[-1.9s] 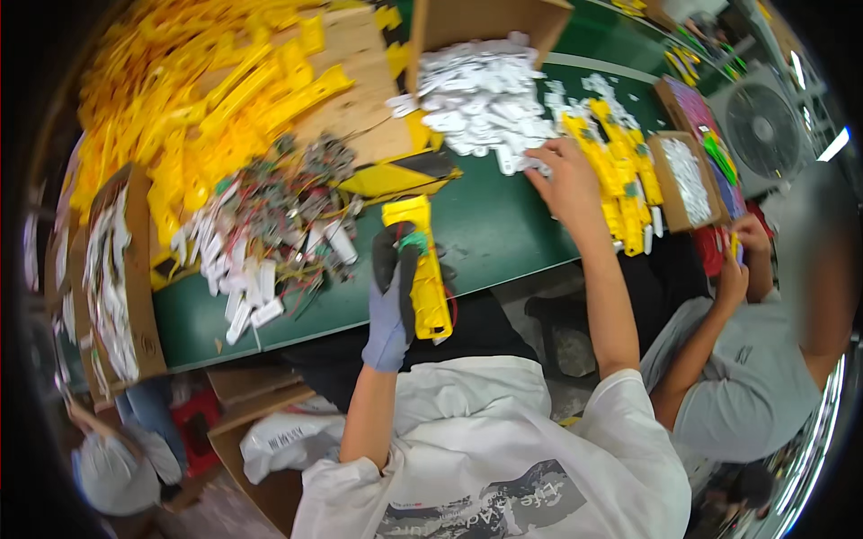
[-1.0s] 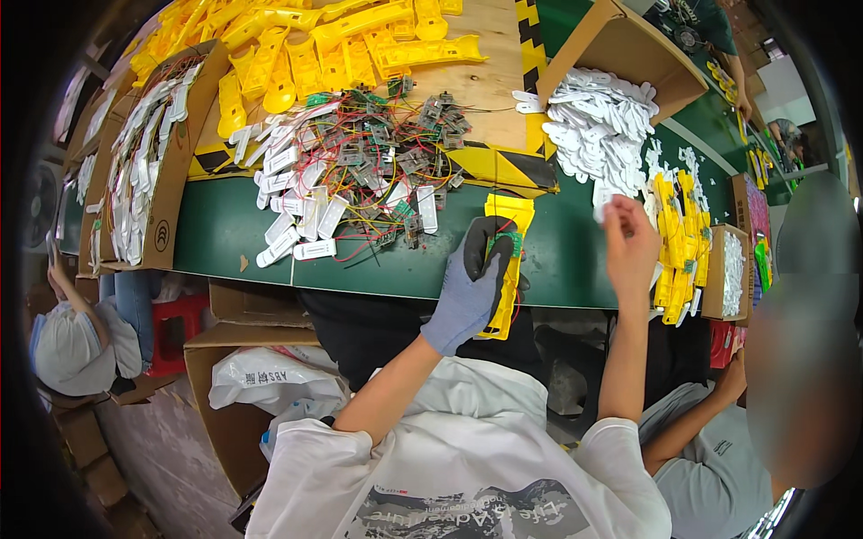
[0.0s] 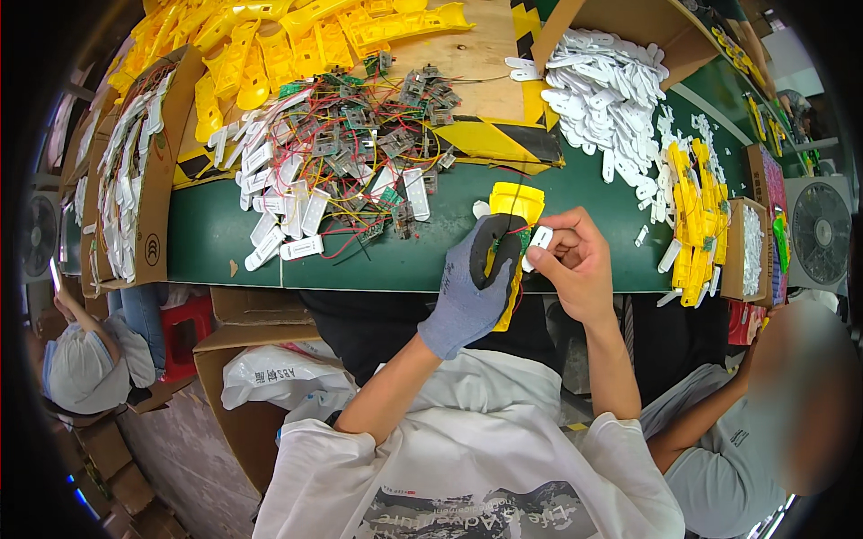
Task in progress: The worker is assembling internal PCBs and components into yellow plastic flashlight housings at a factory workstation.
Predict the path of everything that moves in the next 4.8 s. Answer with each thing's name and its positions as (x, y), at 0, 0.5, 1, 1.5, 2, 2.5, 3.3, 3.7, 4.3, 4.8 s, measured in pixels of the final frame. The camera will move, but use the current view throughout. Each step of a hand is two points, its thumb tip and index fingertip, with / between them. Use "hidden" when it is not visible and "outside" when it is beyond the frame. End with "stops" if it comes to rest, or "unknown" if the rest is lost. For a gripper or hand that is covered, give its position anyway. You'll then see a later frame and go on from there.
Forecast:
yellow flashlight housing with circuit board: (512, 256) (510, 256) (510, 255) (510, 254) (509, 248) (510, 250) (505, 240) (476, 240) (443, 238) (453, 231)
white oval plastic piece: (537, 248) (540, 265) (534, 240) (528, 244) (528, 240) (528, 242) (526, 243) (507, 224) (455, 207) (451, 198)
left hand: (507, 248)/(512, 226) (509, 237)/(511, 219) (510, 245)/(511, 222) (512, 253)/(512, 222) (505, 250)/(512, 225) (513, 253)/(517, 236) (511, 246)/(509, 212) (481, 237)/(467, 181) (427, 224)/(416, 177) (423, 222)/(400, 176)
right hand: (532, 252)/(542, 227) (534, 263)/(540, 249) (521, 261)/(532, 231) (517, 269)/(529, 227) (524, 262)/(528, 226) (525, 260)/(530, 234) (522, 272)/(532, 225) (510, 280)/(504, 248) (518, 303)/(525, 310) (491, 311)/(511, 258)

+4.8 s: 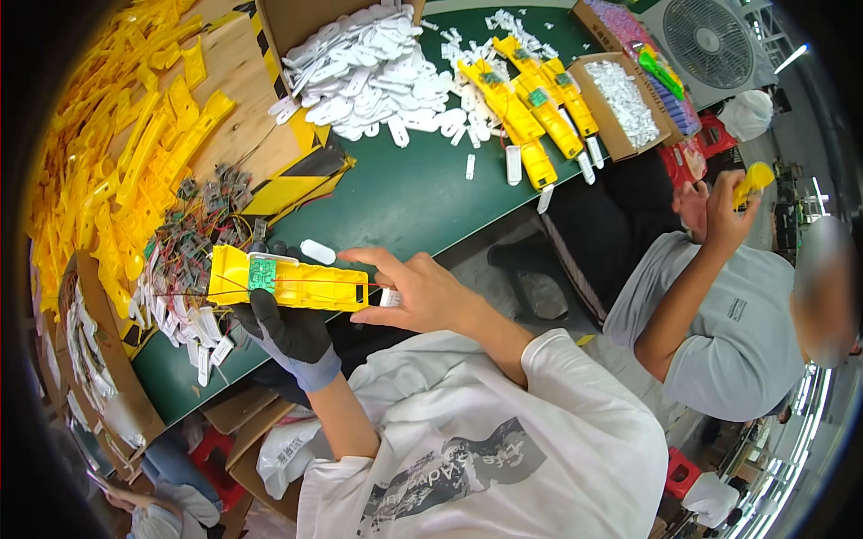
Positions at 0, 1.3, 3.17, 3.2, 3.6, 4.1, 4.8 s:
yellow flashlight housing with circuit board: (289, 280) (297, 267) (265, 304) (267, 302) (330, 275) (580, 121) (566, 95)
white oval plastic piece: (274, 257) (292, 240) (225, 282) (225, 281) (303, 245) hidden hidden
left hand: (258, 292)/(236, 265) (274, 277)/(248, 244) (211, 336)/(214, 283) (214, 338)/(215, 285) (268, 306)/(259, 274) (376, 284)/(357, 255) (206, 140)/(188, 115)
right hand: (360, 318)/(353, 267) (392, 284)/(377, 258) (379, 287)/(363, 244) (381, 294)/(366, 242) (402, 315)/(397, 261) (615, 147)/(608, 132) (585, 145)/(600, 136)

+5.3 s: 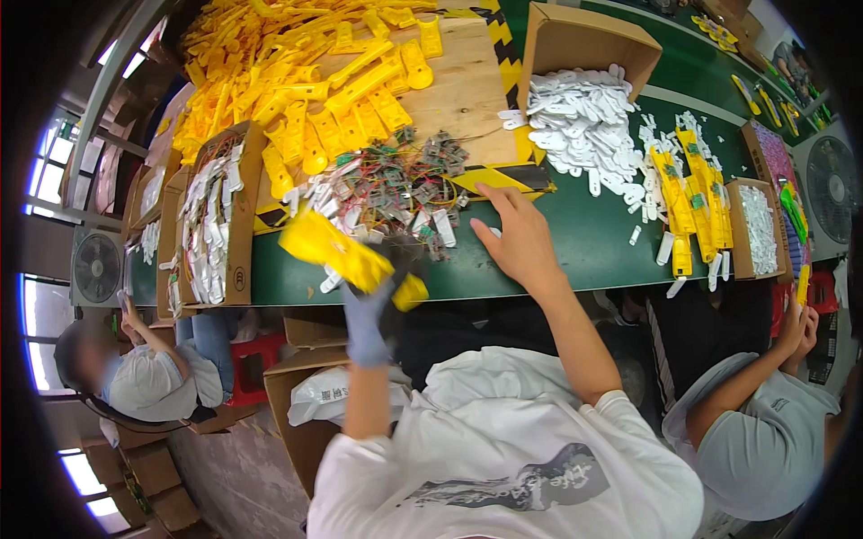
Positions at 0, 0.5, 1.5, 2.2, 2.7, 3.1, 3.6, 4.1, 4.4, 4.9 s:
yellow flashlight housing: (351, 259) (409, 326) (503, 243) (528, 281) (522, 283) (520, 285) (521, 283) stops
green circuit board with wires: hidden (470, 199) (563, 238) (529, 265) (524, 265) (523, 270) (519, 270) (520, 260) (515, 259) (524, 263)
left hand: (388, 277)/(364, 251) (428, 343)/(428, 305) (473, 244)/(505, 234) (508, 270)/(527, 261) (514, 269)/(525, 263) (510, 273)/(521, 264) (510, 278)/(522, 271) (503, 267)/(509, 261) (499, 270)/(511, 261) (510, 257)/(517, 247)
right hand: (480, 225)/(485, 194) (474, 203)/(473, 175) (574, 236)/(569, 208) (537, 259)/(541, 253) (552, 255)/(546, 260) (535, 266)/(539, 275) (533, 267)/(538, 274) (532, 256)/(536, 267) (528, 252)/(533, 262) (552, 244)/(558, 261)

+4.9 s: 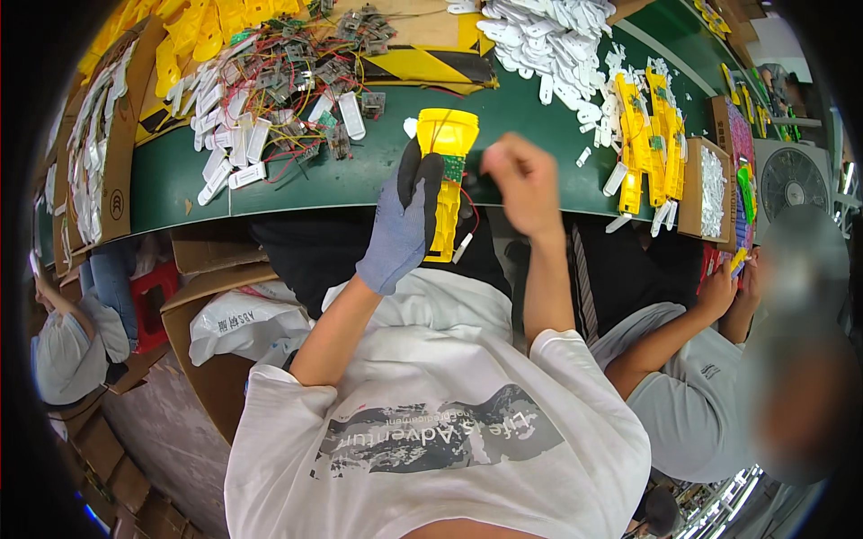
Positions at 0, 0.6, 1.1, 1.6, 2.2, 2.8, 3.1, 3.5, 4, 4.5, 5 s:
yellow flashlight housing: (444, 185) (442, 169) (447, 170) (460, 162) (463, 166) (462, 172) (457, 171) stops
green circuit board with wires: (452, 167) (447, 148) (452, 149) (464, 158) (465, 154) (466, 149) (461, 148) (463, 153) stops
white oval plastic piece: (546, 89) (547, 92) (490, 156) (490, 172) (483, 170) (486, 168) (469, 150) (474, 153) (478, 156) (472, 158) (470, 155)
left hand: (435, 157)/(444, 147) (443, 135)/(452, 129) (446, 135)/(451, 119) (467, 141)/(454, 122) (474, 148)/(460, 124) (469, 146)/(453, 109) (457, 148)/(441, 104) (462, 158)/(467, 122) (467, 165)/(461, 145) stops
right hand: (490, 149)/(493, 170) (547, 99)/(563, 104) (498, 161)/(499, 138) (499, 173)/(503, 157) (487, 164)/(486, 155) (494, 158)/(494, 165) (471, 164)/(476, 133) (468, 180)/(477, 137) (475, 179)/(486, 142) (476, 177)/(479, 150) (479, 177)/(478, 153)

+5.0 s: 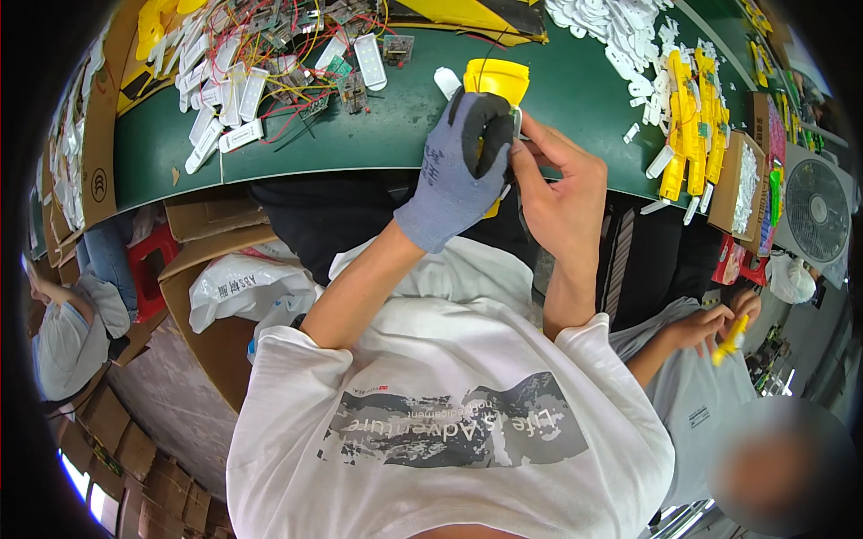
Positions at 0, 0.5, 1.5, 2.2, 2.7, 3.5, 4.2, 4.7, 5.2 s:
yellow flashlight housing: (495, 135) (501, 139) (736, 174) (719, 168) stops
green circuit board with wires: (512, 124) (506, 117) (742, 170) (732, 160) stops
yellow flashlight housing: hidden hidden hidden hidden (76, 185) (380, 286) (183, 180) (259, 89) (234, 138)
green circuit board with wires: hidden hidden hidden hidden (406, 54) (526, 23) (560, 34) (396, 100) (350, 106)
left hand: (508, 137)/(504, 112) (505, 135)/(509, 98) (471, 121)/(489, 80) unknown
right hand: (519, 146)/(519, 118) (521, 152)/(528, 115) (732, 195)/(726, 191) (677, 167)/(690, 161) (426, 89)/(439, 51) (550, 29)/(524, 14) (597, 51)/(578, 10) (434, 68)/(412, 91) (380, 114)/(381, 96)

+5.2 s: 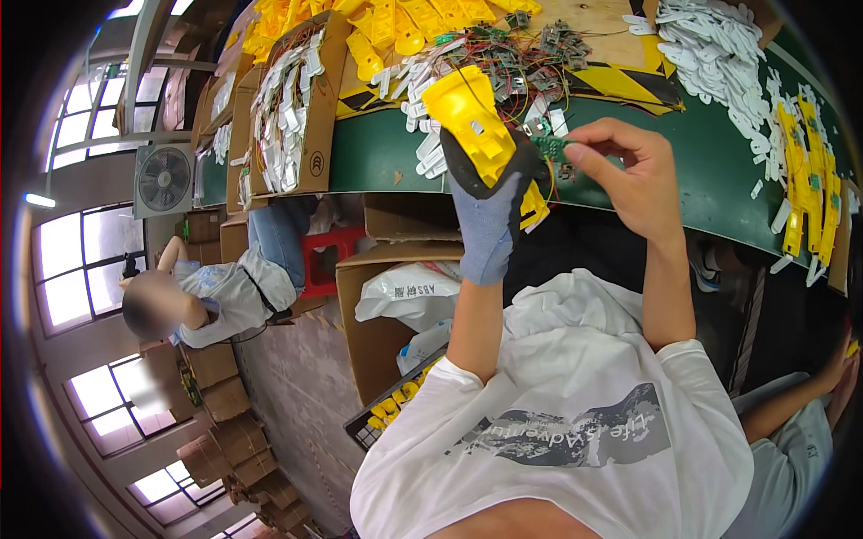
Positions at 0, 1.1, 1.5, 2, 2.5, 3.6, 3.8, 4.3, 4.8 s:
yellow flashlight housing: (485, 146) (562, 155) (582, 153) (580, 155) (573, 158) (639, 182) (644, 175) (625, 163) (625, 171)
green circuit board with wires: (550, 147) (563, 136) (574, 137) (567, 134) (567, 134) (611, 188) (622, 176) (620, 158) (627, 165)
white oval plastic piece: hidden hidden hidden hidden hidden (745, 137) (730, 123) (702, 146) (659, 188)
left hand: (518, 151)/(469, 116) (532, 147)/(544, 125) (560, 146)/(564, 133) (569, 150)/(565, 149) (561, 171)/(555, 137) (623, 183)/(630, 158) (638, 182)/(633, 156) (619, 151)/(625, 143) (627, 167)/(621, 156)
right hand: (570, 155)/(569, 143) (581, 136)/(577, 131) (590, 139)/(588, 133) (595, 139)/(599, 144) (595, 140)/(598, 145) (743, 142)/(750, 135) (728, 126)/(736, 120) (706, 146)/(705, 133) (654, 192)/(664, 161)

